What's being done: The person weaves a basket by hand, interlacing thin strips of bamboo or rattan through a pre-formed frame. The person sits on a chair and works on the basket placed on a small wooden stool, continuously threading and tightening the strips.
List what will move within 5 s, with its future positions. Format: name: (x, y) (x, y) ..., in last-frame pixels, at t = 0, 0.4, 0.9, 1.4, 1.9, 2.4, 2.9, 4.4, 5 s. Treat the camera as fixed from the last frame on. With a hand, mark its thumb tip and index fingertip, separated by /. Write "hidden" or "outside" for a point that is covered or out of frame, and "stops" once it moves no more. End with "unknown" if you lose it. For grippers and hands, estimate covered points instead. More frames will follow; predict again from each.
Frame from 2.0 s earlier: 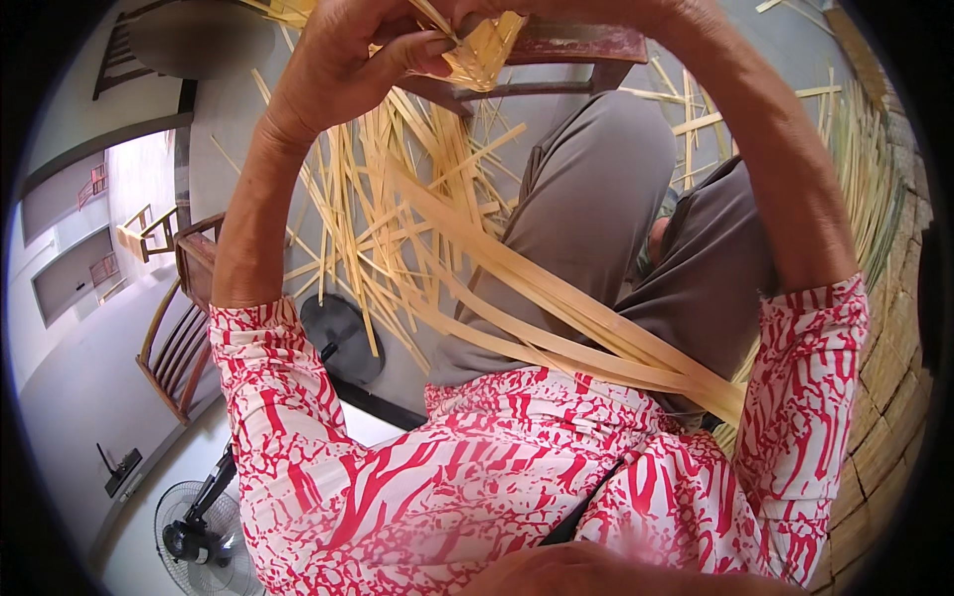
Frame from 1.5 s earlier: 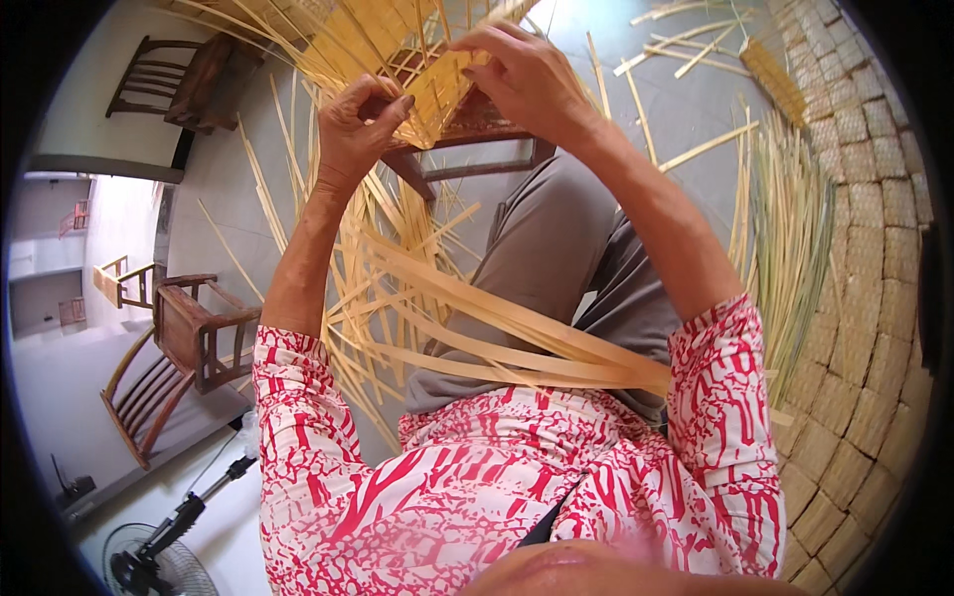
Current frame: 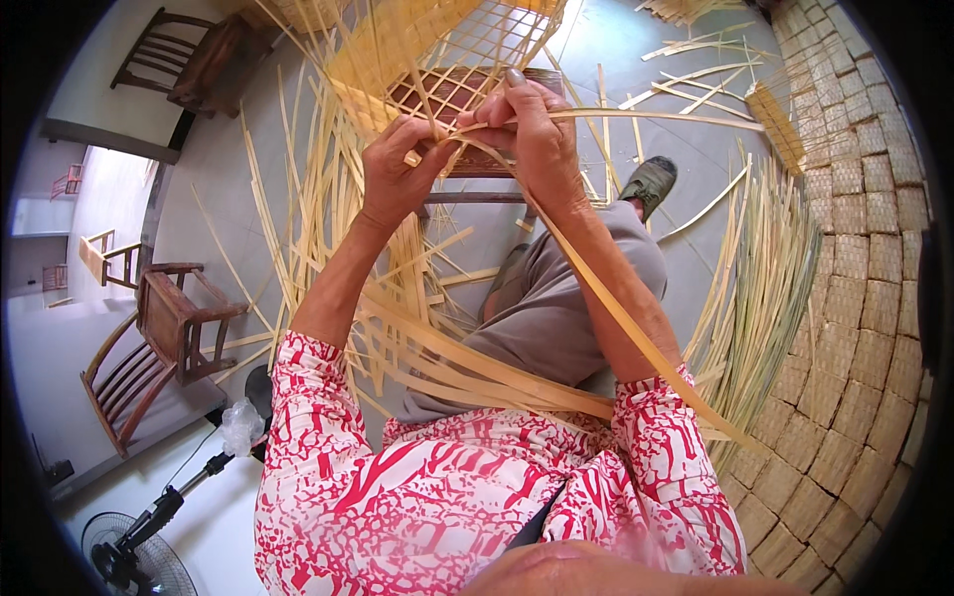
yellow woven bamboo basket: (444, 52) (442, 46) (447, 57) (453, 71) (448, 87) (451, 88) (462, 48) (458, 51) (450, 104)
long thin bamboo strip: (619, 313) (653, 251) (604, 200) (597, 95) (565, 82) (603, 95) (585, 97) (590, 124) (629, 149)
long thin bamboo strip: (626, 113) (627, 95) (566, 108) (551, 131) hidden hidden hidden hidden hidden
left hand: (452, 142)/(445, 134) (439, 134)/(428, 131) (431, 136)/(421, 131) (424, 140)/(411, 136) (361, 135)/(360, 135) (373, 148)/(341, 106) (446, 129)/(457, 105) (462, 91)/(462, 89) (447, 157)/(452, 144)
right hand: (512, 78)/(490, 110) (497, 85)/(500, 38) (604, 75)/(569, 80) (600, 108)/(569, 108) (533, 98)/(524, 105) (541, 76)/(529, 79) (536, 81)/(532, 84) (489, 92)/(489, 74) (553, 127)/(551, 120)

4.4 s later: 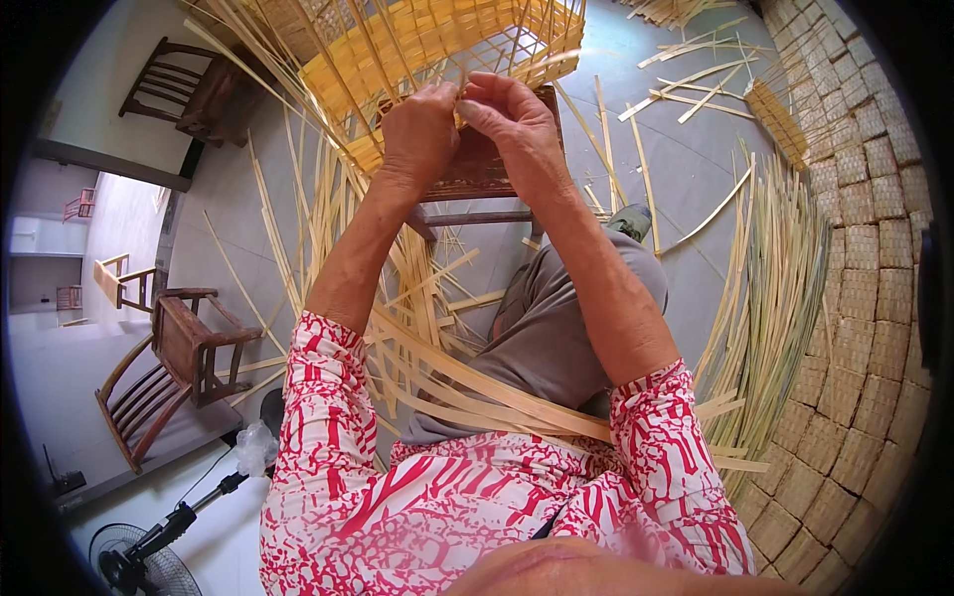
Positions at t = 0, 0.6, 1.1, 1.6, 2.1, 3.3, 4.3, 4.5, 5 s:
yellow woven bamboo basket: (443, 63) (437, 116) (431, 106) (424, 103) (423, 109) (420, 89) (423, 90) (423, 92) (413, 88)
long thin bamboo strip: (581, 127) (624, 150) (641, 182) (601, 323) (613, 126) (634, 300) (688, 120) (677, 54) (589, 100)
long thin bamboo strip: hidden hidden hidden hidden (551, 144) hidden (624, 222) (670, 150) hidden
left hand: (450, 103)/(451, 100) (437, 170)/(440, 156) (456, 153)/(451, 145) (461, 142)/(454, 134) (454, 125)/(456, 111) (510, 127)/(507, 117) (514, 119)/(507, 114) (511, 84)/(506, 86) (461, 106)/(461, 94)
right hand: (474, 101)/(474, 83) (545, 133)/(543, 126) (549, 112)/(536, 117) (463, 133)/(467, 131) (510, 133)/(494, 126) (512, 107)/(511, 71) (604, 76)/(612, 49) (658, 108)/(642, 96) (561, 108)/(599, 69)

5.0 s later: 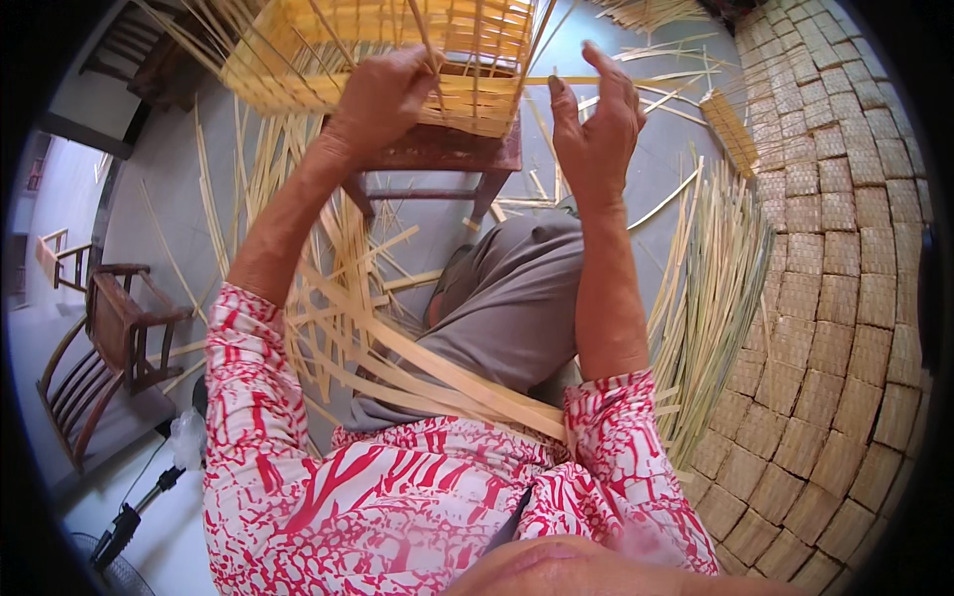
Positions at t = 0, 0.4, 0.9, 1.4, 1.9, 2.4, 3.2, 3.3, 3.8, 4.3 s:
yellow woven bamboo basket: (391, 52) (434, 94) (441, 101) (450, 145) (448, 157) (449, 139) (404, 30) (400, 23) (409, 13) (443, 25)
long thin bamboo strip: (574, 80) (617, 189) (606, 187) (610, 165) hidden hidden (526, 94) (564, 158) (547, 196) (569, 174)
long thin bamboo strip: hidden hidden hidden hidden hidden hidden hidden hidden (595, 88) (640, 68)
left hand: (437, 75)/(439, 64) (392, 90)/(386, 61) (452, 126)/(457, 111) (435, 149)/(447, 133) (435, 162)/(443, 140) (413, 143)/(430, 118) (395, 107)/(394, 96) (404, 102)/(403, 91) (403, 102)/(404, 91) (413, 96)/(412, 90)
right hand: (545, 85)/(588, 52) (498, 126)/(498, 124) (486, 133)/(484, 127) (473, 141)/(499, 142) (456, 141)/(479, 138) (441, 130)/(465, 126) (510, 54)/(493, 45) (476, 50)/(461, 37) (481, 26)/(477, 19) (574, 32)/(574, 23)

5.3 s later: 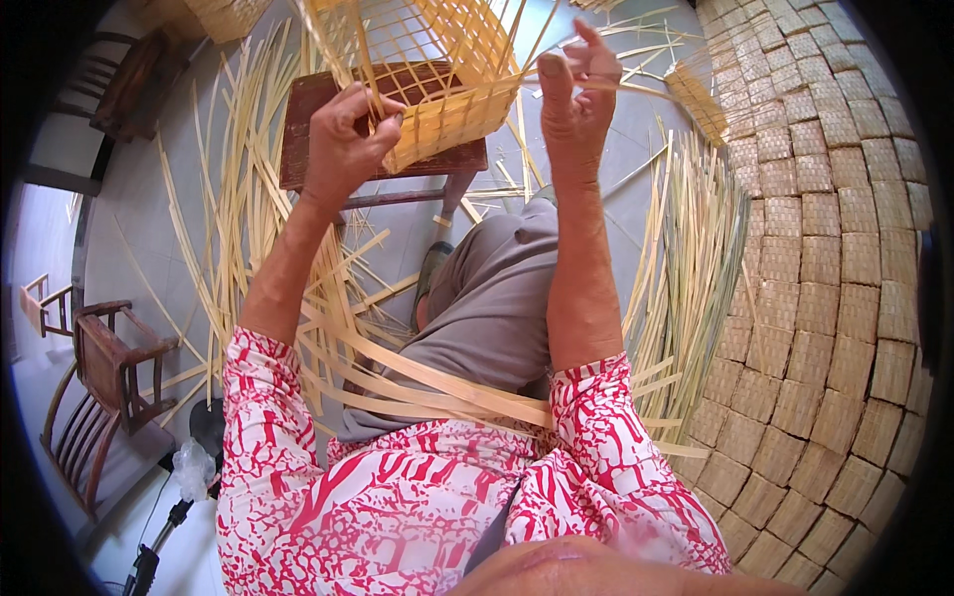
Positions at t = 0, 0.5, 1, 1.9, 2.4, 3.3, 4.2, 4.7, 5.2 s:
yellow woven bamboo basket: (425, 74) (374, 102) (359, 108) (375, 146) (383, 177) (402, 74) (400, 60) (389, 60) (405, 69)
long thin bamboo strip: (596, 83) (459, 108) hidden hidden hidden (199, 36) (411, 148) (499, 85) (438, 69)
long thin bamboo strip: (604, 33) hidden hidden hidden hidden outside (436, 113) hidden hidden
left hand: (391, 112)/(396, 106) (297, 114)/(287, 77) (332, 147)/(314, 113) (377, 182)/(383, 171) (351, 185)/(360, 153) (326, 123)/(327, 120) (349, 135)/(349, 125) (341, 119)/(351, 104) (351, 111)/(365, 98)
right hand: (552, 64)/(581, 33) (475, 114)/(471, 108) (451, 130)/(448, 123) (402, 165)/(425, 157) (387, 175)/(407, 165) (396, 131)/(395, 130) (394, 103)/(382, 108) (396, 113)/(402, 84) (464, 45)/(456, 50)

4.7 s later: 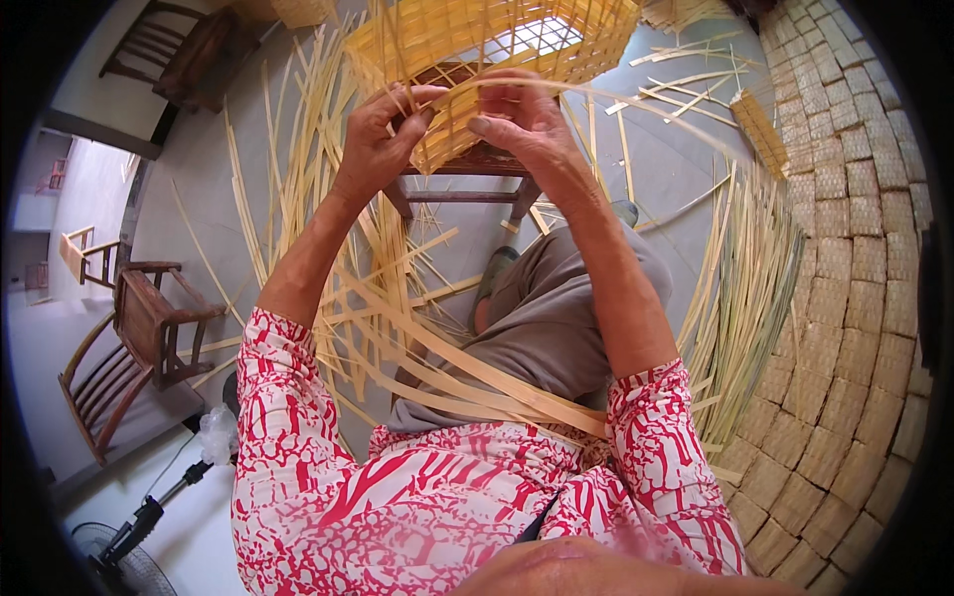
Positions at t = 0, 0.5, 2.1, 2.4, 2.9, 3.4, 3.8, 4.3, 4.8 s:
yellow woven bamboo basket: (489, 52) (506, 62) (495, 87) (450, 75) (454, 79) (568, 126) (476, 69) stops
long thin bamboo strip: (596, 92) (535, 69) (522, 76) hidden hidden hidden hidden hidden hidden
flat pale bamboo strip: hidden hidden hidden (455, 349) (455, 349) (501, 367) (486, 355) (518, 210) (564, 193)
left hand: (434, 106)/(445, 93) (445, 99)/(460, 88) (413, 97)/(427, 83) (295, 102)/(285, 75) (368, 182)/(373, 173) (426, 325)/(433, 306) (421, 305)/(430, 282) (499, 218)/(472, 195) (470, 168)/(452, 162)
right hand: (493, 106)/(498, 79) (561, 48)/(553, 52) (553, 76)/(564, 78) (574, 85)/(585, 81) (570, 88)/(575, 90) (610, 113)/(606, 108) (527, 265)/(515, 257) (682, 249)/(676, 252) (710, 248)/(726, 261)

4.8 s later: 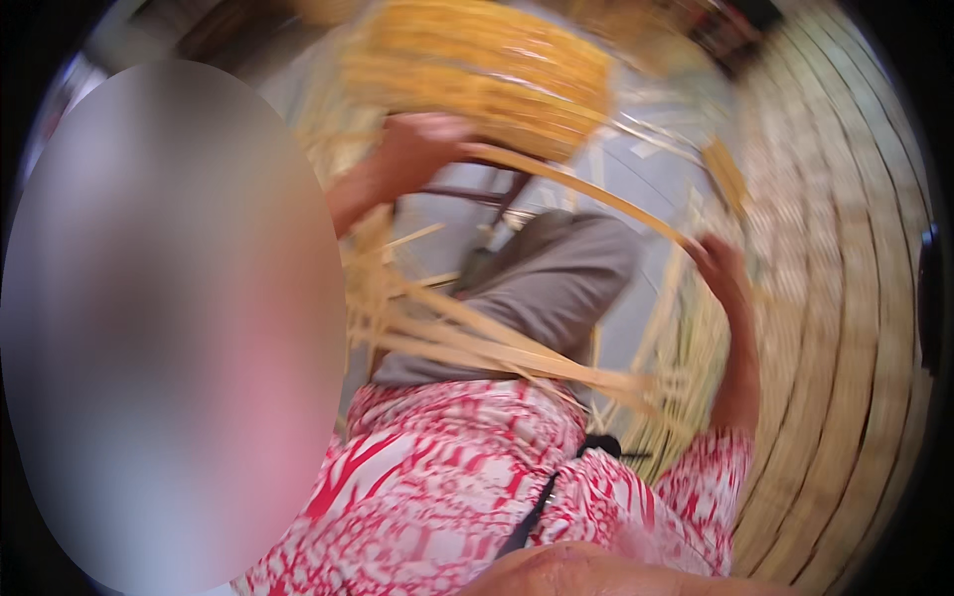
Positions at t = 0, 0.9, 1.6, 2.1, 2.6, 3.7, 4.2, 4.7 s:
yellow woven bamboo basket: (480, 77) (480, 77) (480, 77) (480, 77) (480, 77) (480, 77) (466, 44) (468, 76)
flat pale bamboo strip: (559, 176) (578, 164) (699, 250) (635, 213) (640, 169) (622, 83) (591, 74) (595, 98)
left hand: (471, 153)/(455, 146) (364, 175)/(370, 155) outside (601, 41)/(601, 40) (654, 79)/(633, 72) (569, 62)/(577, 47) (444, 10)/outside (431, 34)/(434, 38)
right hand: (685, 245)/(700, 258) (693, 227)/(694, 231) (810, 302)/(808, 294) (779, 262)/(776, 248) (758, 268)/(754, 265) (711, 130)/(698, 124) (686, 140)/(682, 136) (664, 155)/(646, 159)

